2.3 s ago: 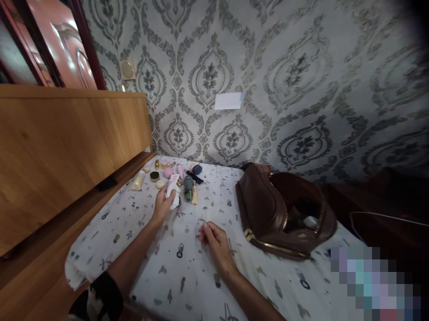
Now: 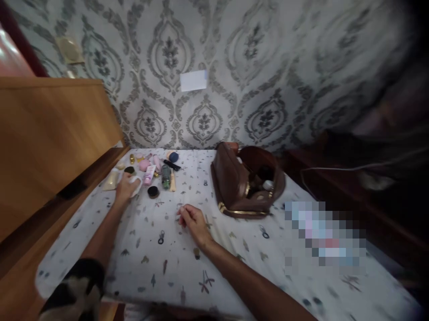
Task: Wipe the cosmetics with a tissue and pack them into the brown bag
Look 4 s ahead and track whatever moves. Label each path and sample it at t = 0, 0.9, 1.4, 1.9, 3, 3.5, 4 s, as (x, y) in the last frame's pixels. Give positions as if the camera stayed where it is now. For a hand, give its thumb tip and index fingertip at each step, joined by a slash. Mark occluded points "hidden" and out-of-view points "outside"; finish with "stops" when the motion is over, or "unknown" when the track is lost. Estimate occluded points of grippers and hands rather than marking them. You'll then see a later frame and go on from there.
white tissue: (134, 185) hidden hidden (184, 230) (187, 226) stops
small cream jar: hidden hidden hidden (196, 218) (202, 214) (206, 217) (209, 220)
right hand: (179, 206)/(178, 216) (200, 218)/(189, 218) unknown

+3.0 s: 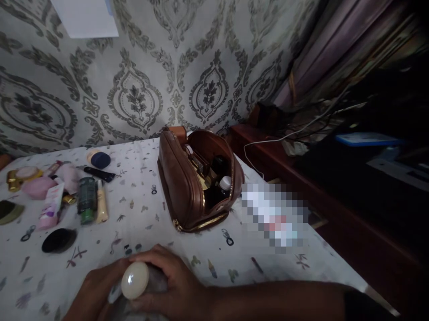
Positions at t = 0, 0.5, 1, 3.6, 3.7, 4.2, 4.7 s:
white tissue: (119, 299) (122, 288) (124, 279) (98, 206) (107, 208) (95, 202) (9, 203)
small cream jar: (135, 280) (141, 286) (148, 292) (83, 242) stops
pale pink tube with silver cap: (69, 177) (69, 177) (69, 177) (112, 235) (110, 241) (96, 226) (66, 216)

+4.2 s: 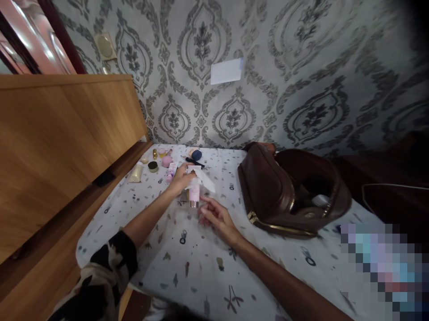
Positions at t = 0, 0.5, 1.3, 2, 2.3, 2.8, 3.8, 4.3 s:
white tissue: (201, 177) (163, 163) (184, 177) (228, 219) (237, 239) (286, 268) (289, 257) (290, 252)
pale pink tube with silver cap: (194, 192) (180, 179) stops
beige tube with white cap: (136, 172) (136, 172) (172, 197) (219, 200) (232, 215) (296, 248) (375, 177) hidden
left hand: (196, 172)/(194, 165) (157, 164)/(160, 158) (178, 179)/(171, 172) (223, 221)/(219, 206) (233, 241)/(229, 213) (254, 261)/(277, 232) (276, 245)/(309, 221) (279, 253)/(301, 229)
right hand: (201, 208)/(197, 199) (200, 208)/(197, 201) (194, 218)/(190, 206) (223, 231)/(224, 234) (248, 255)/(245, 240) (336, 241)/(322, 222) (385, 174)/(386, 161) unknown

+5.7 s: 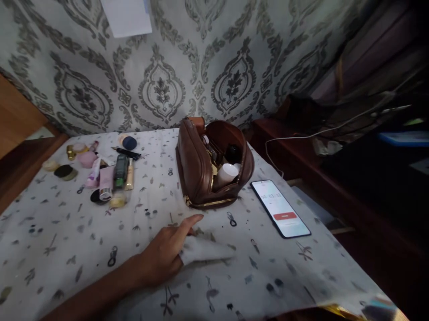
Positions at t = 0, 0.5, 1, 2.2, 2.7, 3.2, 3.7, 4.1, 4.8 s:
white tissue: (203, 250) (185, 262) (181, 254) (177, 258) (177, 259) (179, 258) (162, 247) (106, 193) (116, 188)
left hand: (186, 248)/(202, 216) (165, 259)/(180, 228) (157, 260)/(175, 226) (163, 257)/(175, 249) (160, 258)/(176, 251) (160, 259)/(176, 250) (150, 249)/(150, 244) (109, 194)/(98, 191) (107, 188)/(100, 191)

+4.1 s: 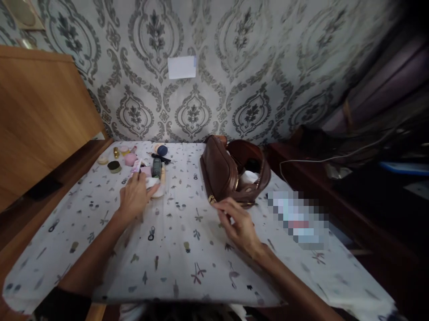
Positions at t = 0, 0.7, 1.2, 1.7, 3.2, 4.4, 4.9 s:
white tissue: (152, 183) (156, 182) (141, 194) (187, 243) (171, 216) (165, 219) (158, 224)
pale pink tube with silver cap: (146, 172) (146, 170) (158, 186) (175, 207) (173, 202) (169, 205) (169, 209)
left hand: (155, 184)/(146, 181) (152, 180)/(144, 183) (140, 196)/(135, 191) (182, 239)/(190, 223) (164, 207)/(170, 199) (156, 205)/(162, 203) (160, 226)/(161, 218)
right hand: (220, 210)/(210, 206) (176, 206)/(169, 206) (173, 202)/(168, 198) (178, 200)/(162, 211) (178, 202)/(172, 198) (170, 217)/(171, 200) (170, 217)/(171, 199)

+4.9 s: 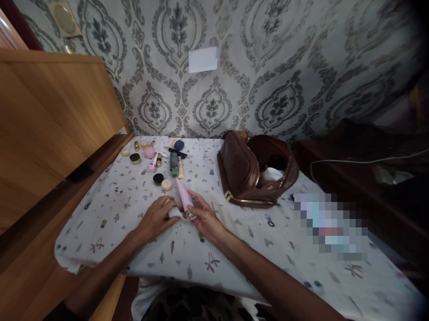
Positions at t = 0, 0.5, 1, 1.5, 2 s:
white tissue: (174, 213) (165, 193) (160, 182) hidden hidden
small cream jar: (166, 185) (166, 183) (160, 180) (154, 178) (154, 178)
round black compact: (158, 179) (158, 179) (152, 174) stops
left hand: (177, 215)/(177, 208) (169, 192)/(168, 180) (160, 184)/(161, 179) (166, 189)/(172, 179) (172, 198)/(180, 193)
right hand: (186, 207)/(187, 191) (185, 208)/(186, 193) (181, 212)/(183, 195) stops

